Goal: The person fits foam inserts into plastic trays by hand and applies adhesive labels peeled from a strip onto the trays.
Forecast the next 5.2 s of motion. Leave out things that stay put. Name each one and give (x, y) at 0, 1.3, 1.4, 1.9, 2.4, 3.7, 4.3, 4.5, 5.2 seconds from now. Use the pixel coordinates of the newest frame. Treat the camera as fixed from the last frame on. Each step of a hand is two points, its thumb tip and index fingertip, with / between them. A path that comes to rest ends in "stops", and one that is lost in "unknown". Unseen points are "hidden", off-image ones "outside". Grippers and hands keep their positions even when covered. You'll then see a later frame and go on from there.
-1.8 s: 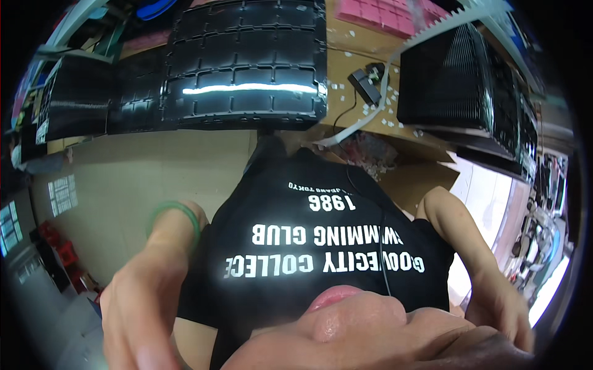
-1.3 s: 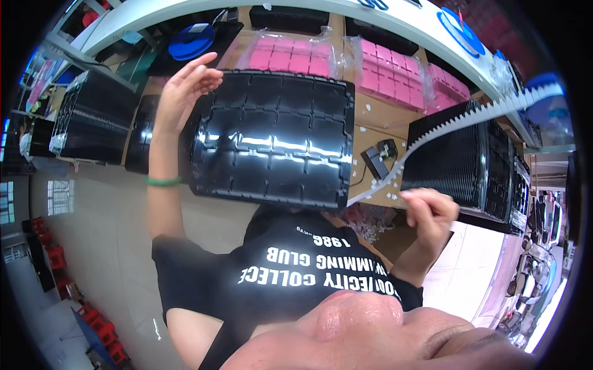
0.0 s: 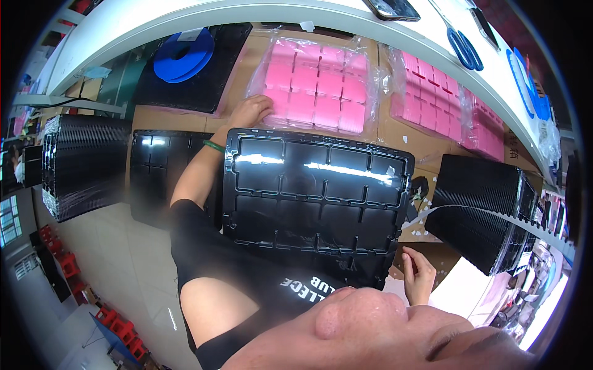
black plastic tray: (313, 209) (313, 209) (313, 209) (313, 209) (313, 209) (313, 209) (313, 209) (313, 209) (316, 224)
pink foam insert sheet: (315, 85) (317, 85) (318, 85) (314, 83) (322, 85) (330, 204) (321, 226) (320, 224) (315, 220)
left hand: (270, 113)/(270, 107) (274, 105)/(273, 103) (275, 105)/(274, 104) (283, 79)/(281, 76) (356, 77)/(355, 69) (247, 254)/(252, 247) (236, 271)/(241, 264) (235, 268)/(240, 261) (228, 274)/(238, 264)
right hand: (407, 256)/(406, 251) (410, 263)/(410, 257) (409, 263)/(409, 258) (417, 250)/(417, 244) (345, 93)/(373, 77) (383, 250)/(382, 243) (373, 273)/(374, 269) (372, 271)/(372, 267) (378, 276)/(373, 270)

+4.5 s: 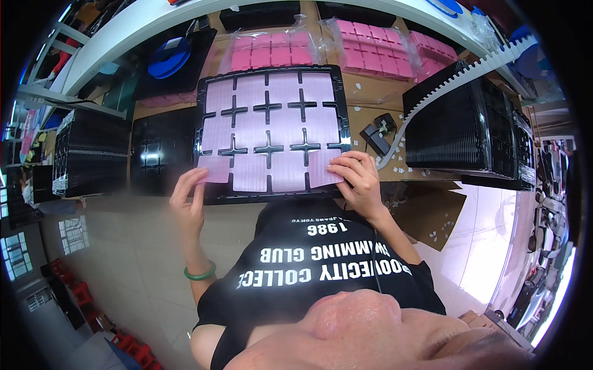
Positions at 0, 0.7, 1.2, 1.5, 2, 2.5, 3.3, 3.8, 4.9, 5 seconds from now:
left hand: (201, 182)/(205, 173) (198, 196)/(205, 182) (282, 192)/(293, 177) (309, 187)/(323, 173) (261, 190)/(263, 176) (210, 183)/(182, 166) (222, 91)/(207, 85) (306, 82)/(303, 72) (322, 95)/(323, 87) (323, 97)/(325, 90)
right hand: (339, 178)/(334, 168) (350, 186)/(340, 176) (355, 184)/(343, 174) (354, 182)/(344, 172) (342, 181)/(332, 179) (333, 167)/(345, 131) (322, 80)/(344, 59) (336, 84)/(345, 69) (332, 82)/(338, 73) (331, 82)/(338, 71)

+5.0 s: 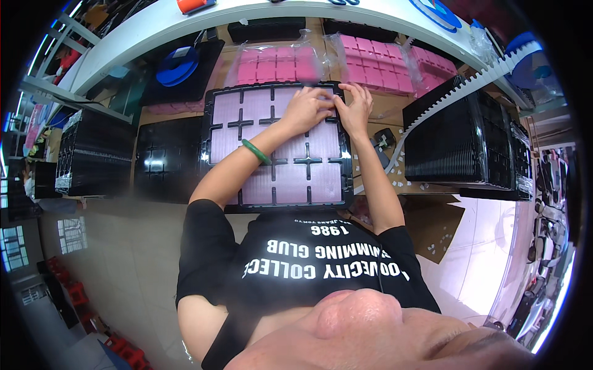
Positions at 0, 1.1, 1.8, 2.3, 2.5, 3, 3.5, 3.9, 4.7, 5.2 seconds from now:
black plastic tray: (275, 143) (273, 146) (275, 148) (277, 145) (275, 146) (280, 147) (279, 145) (278, 141) (269, 141) (103, 116)
left hand: (326, 113)/(328, 107) (220, 154)/(190, 137) (226, 200)/(206, 181) (227, 193)/(207, 172) (222, 188)/(203, 161) (233, 101)/(206, 88) (204, 155)/(208, 155) (209, 157)/(205, 155) (191, 141)/(197, 138) (108, 128)/(101, 122)
right hand: (334, 98)/(341, 88) (344, 150)/(361, 121) (336, 193)/(359, 150) (332, 192)/(357, 144) (340, 185)/(362, 131) (325, 97)/(356, 72) (356, 131)/(380, 108) (353, 140)/(375, 114) (376, 166)/(390, 148) (374, 163)/(387, 144)

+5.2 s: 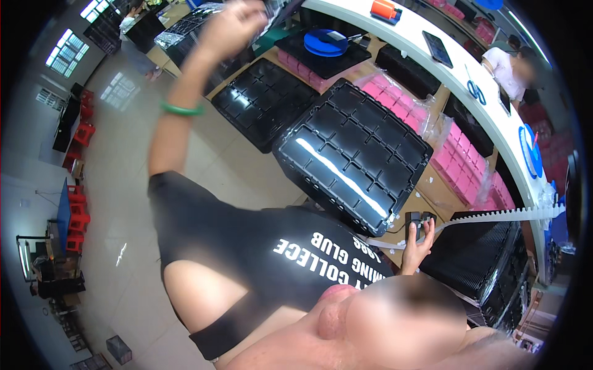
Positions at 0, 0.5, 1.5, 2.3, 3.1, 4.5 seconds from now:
black plastic tray: (274, 13) (266, 102) (274, 103) stops
white notched label strip: (482, 217) (482, 217) (470, 223) (451, 250) (430, 237) (416, 208)
left hand: (273, 23)/(270, 14) (289, 133)/(294, 123) (371, 176)/(381, 167) (380, 252)/(379, 256) (354, 252)/(353, 254) (342, 222)/(338, 223)
right hand: (414, 228)/(432, 223) (421, 240)/(438, 235) (435, 228)/(436, 231) (385, 255)/(382, 246) (381, 209)/(383, 208) (383, 249)/(382, 242)

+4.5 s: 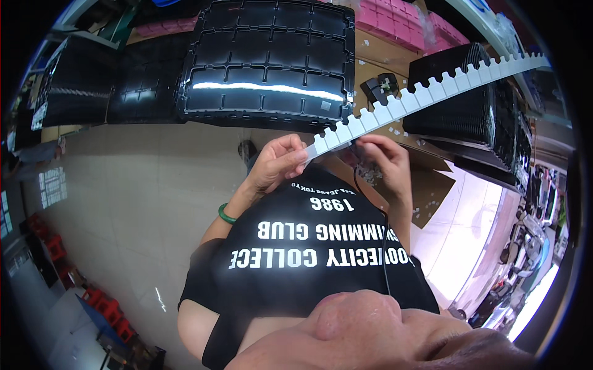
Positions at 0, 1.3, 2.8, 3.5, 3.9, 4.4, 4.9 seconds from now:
white notched label strip: (422, 97) (285, 108) (336, 114) (395, 99) (383, 85) (358, 56) (356, 51)
small white adhesive label: hidden (211, 105) (193, 93) stops
small white adhesive label: hidden hidden hidden (284, 156) (251, 44) (235, 14) (239, 15)
left hand: (303, 152)/(299, 156) (218, 173)/(216, 174) (238, 169)/(238, 171) (257, 165)/(260, 171) (234, 162)/(238, 166) (225, 144)/(226, 149) (225, 141)/(229, 149)
right hand: (368, 148)/(362, 140) (223, 101)/(225, 97) (318, 121)/(318, 119) (284, 152)/(278, 147) (260, 43)/(261, 41) (238, 10)/(238, 7) (240, 10)/(244, 5)

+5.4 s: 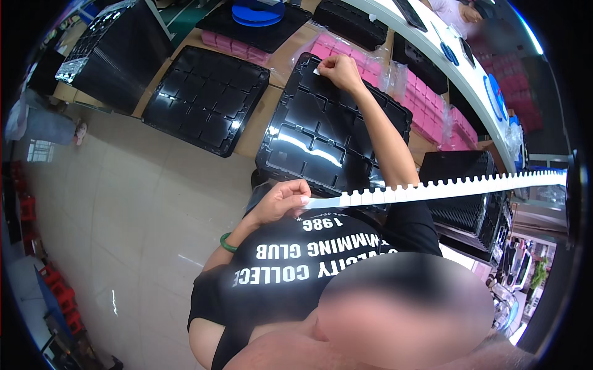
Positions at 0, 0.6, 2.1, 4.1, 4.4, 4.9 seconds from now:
white notched label strip: (440, 190) (441, 188) (449, 188) (456, 175) (472, 172) (468, 155)
small white adhesive label: hidden hidden (392, 117) (390, 113) (406, 139) (386, 111)
left hand: (308, 198)/(305, 204) (312, 205)/(310, 210) (324, 218)/(320, 221) (348, 224)/(343, 226) (385, 254)/(396, 233) (359, 238)/(367, 220)
right hand: (321, 69)/(322, 68) (406, 167)/(404, 165) (395, 116)/(396, 113) (392, 116)/(392, 114) (409, 143)/(407, 141) (388, 112)/(389, 112)

